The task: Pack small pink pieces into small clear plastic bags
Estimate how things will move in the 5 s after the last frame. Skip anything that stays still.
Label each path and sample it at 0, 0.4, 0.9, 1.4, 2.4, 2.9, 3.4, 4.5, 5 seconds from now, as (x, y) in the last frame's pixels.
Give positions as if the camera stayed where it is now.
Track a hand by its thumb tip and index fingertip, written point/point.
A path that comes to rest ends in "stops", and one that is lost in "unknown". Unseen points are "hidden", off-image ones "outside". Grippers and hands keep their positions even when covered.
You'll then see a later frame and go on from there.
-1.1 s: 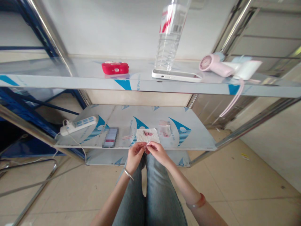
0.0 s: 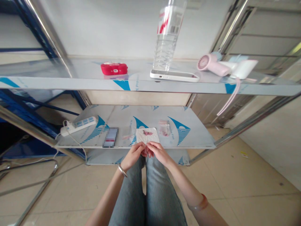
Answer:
small clear zip bag: (146, 151) (147, 150) (147, 149) (146, 148) (151, 142) (149, 142) (144, 141) (143, 137) (143, 138)
left hand: (147, 144)/(147, 152) (151, 144)/(147, 152) (147, 146)/(147, 152) (144, 146)/(145, 152) (152, 147)/(152, 142) (151, 139)/(153, 145) (145, 137)/(147, 140) (141, 133)/(146, 135) (140, 133)/(146, 135)
right hand: (146, 143)/(147, 151) (146, 144)/(149, 151) (147, 146)/(151, 151) (149, 146)/(145, 145) (149, 144)/(148, 144) (149, 142)/(150, 144) (148, 139)/(146, 139) (144, 130)/(145, 132) (151, 135)/(151, 136)

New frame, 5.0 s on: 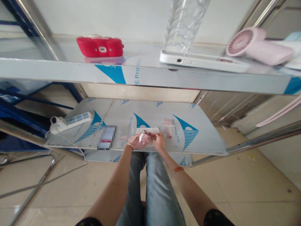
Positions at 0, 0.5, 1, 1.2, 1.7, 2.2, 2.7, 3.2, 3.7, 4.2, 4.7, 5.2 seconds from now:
right hand: (152, 137)/(153, 137) (147, 131)/(147, 134) (153, 138)/(153, 137) (153, 137)/(153, 137) (144, 131)/(145, 133) (152, 136)/(153, 136) (148, 131)/(148, 132) (147, 132)/(147, 134) (151, 135)/(151, 136) (147, 133)/(147, 134) (151, 140)/(150, 139) (150, 140)/(150, 138)

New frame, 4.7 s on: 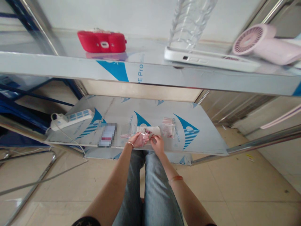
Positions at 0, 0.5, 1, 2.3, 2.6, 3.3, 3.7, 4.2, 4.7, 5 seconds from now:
right hand: (151, 138)/(151, 138) (150, 138)/(151, 136) (150, 133)/(151, 131) (152, 129)/(151, 130) (151, 133)/(151, 132) (151, 135)/(150, 135) (149, 125)/(149, 125) (147, 126)/(146, 128) (152, 131)/(153, 129) (152, 132)/(154, 128)

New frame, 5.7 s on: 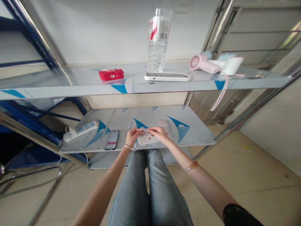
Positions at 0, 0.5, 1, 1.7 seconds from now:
small clear zip bag: (146, 136) (148, 137) (153, 140) (158, 143)
small pink pieces: (145, 142) (148, 142) (152, 144) hidden
left hand: (143, 130)/(141, 133) (148, 132)/(147, 133) (154, 136)/(155, 137) (157, 139)/(158, 141)
right hand: (147, 131)/(147, 131) (149, 132)/(148, 132) (154, 137)/(153, 139) (157, 141)/(160, 144)

